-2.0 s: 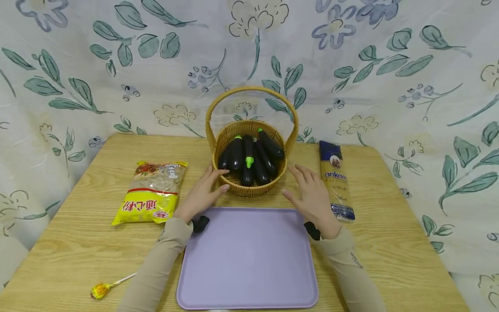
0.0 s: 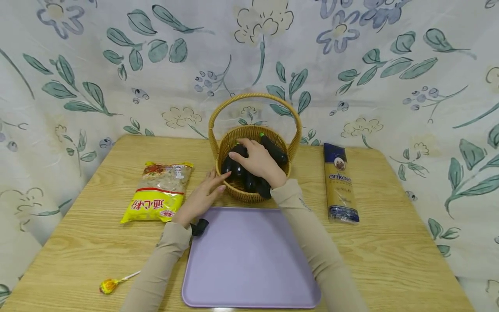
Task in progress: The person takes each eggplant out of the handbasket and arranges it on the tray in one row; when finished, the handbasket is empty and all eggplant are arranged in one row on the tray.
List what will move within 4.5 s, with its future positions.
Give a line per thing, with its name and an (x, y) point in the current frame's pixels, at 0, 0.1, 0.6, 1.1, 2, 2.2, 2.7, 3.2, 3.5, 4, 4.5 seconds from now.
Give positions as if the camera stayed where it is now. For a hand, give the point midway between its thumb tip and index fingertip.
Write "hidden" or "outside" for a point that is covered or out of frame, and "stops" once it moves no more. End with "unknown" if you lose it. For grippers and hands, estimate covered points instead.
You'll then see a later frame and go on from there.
dark purple eggplant: (239, 161) (239, 161) (236, 162) (235, 162) (232, 163) (233, 162) (243, 164) (244, 177) (241, 188) (232, 209) (224, 227)
right hand: (228, 147) (227, 147) (225, 147) (227, 149) (226, 150) (228, 147) (235, 147) (234, 158) (229, 166) (217, 184) (211, 202)

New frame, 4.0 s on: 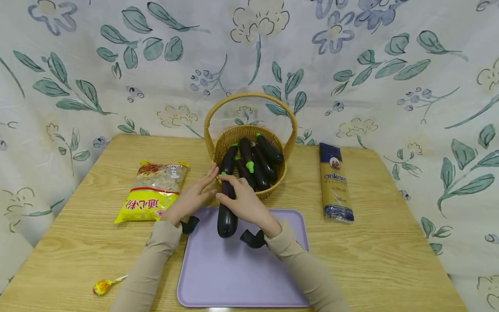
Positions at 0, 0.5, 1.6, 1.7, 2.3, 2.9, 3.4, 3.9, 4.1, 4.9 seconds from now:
dark purple eggplant: (228, 209) (220, 226) (204, 254) (197, 254) (204, 254) stops
right hand: (213, 184) (206, 202) (190, 231) (189, 231) (202, 213) (218, 184) (231, 157) (229, 144) stops

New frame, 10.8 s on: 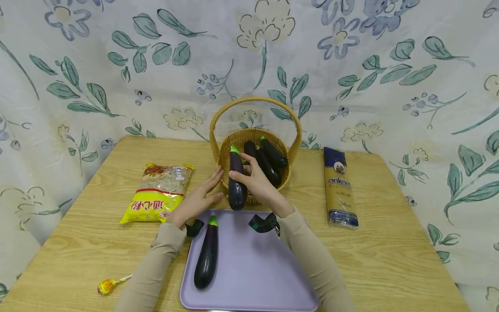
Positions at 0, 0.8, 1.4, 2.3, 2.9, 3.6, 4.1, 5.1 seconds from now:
dark purple eggplant: (237, 180) (238, 200) (237, 223) (226, 252) stops
right hand: (231, 162) (230, 182) (227, 205) (220, 235) (224, 236) (234, 215) (244, 187) (254, 157)

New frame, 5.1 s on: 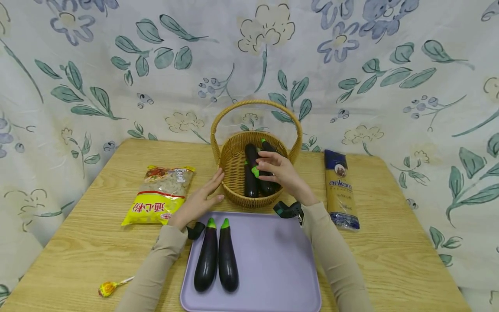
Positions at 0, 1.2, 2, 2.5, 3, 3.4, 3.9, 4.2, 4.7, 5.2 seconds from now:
dark purple eggplant: (273, 153) (273, 153) (267, 158) (268, 163) (267, 162) (267, 163) (265, 163) (265, 167) (267, 177) (269, 186)
right hand: (255, 159) (262, 145) (263, 149) (262, 154) (265, 152) (264, 152) (264, 155) (263, 160) (264, 169) (265, 179)

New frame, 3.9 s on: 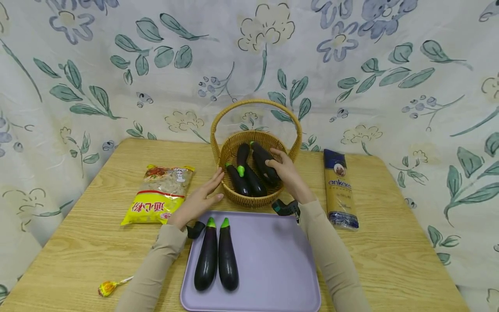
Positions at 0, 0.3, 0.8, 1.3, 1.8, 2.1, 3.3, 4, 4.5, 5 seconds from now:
dark purple eggplant: (265, 162) (264, 166) (267, 176) (269, 185) (267, 193) (266, 203) (254, 242) (242, 259) stops
right hand: (264, 154) (263, 160) (264, 168) (265, 178) (263, 186) (262, 195) (244, 233) (234, 246) (233, 243) (244, 214)

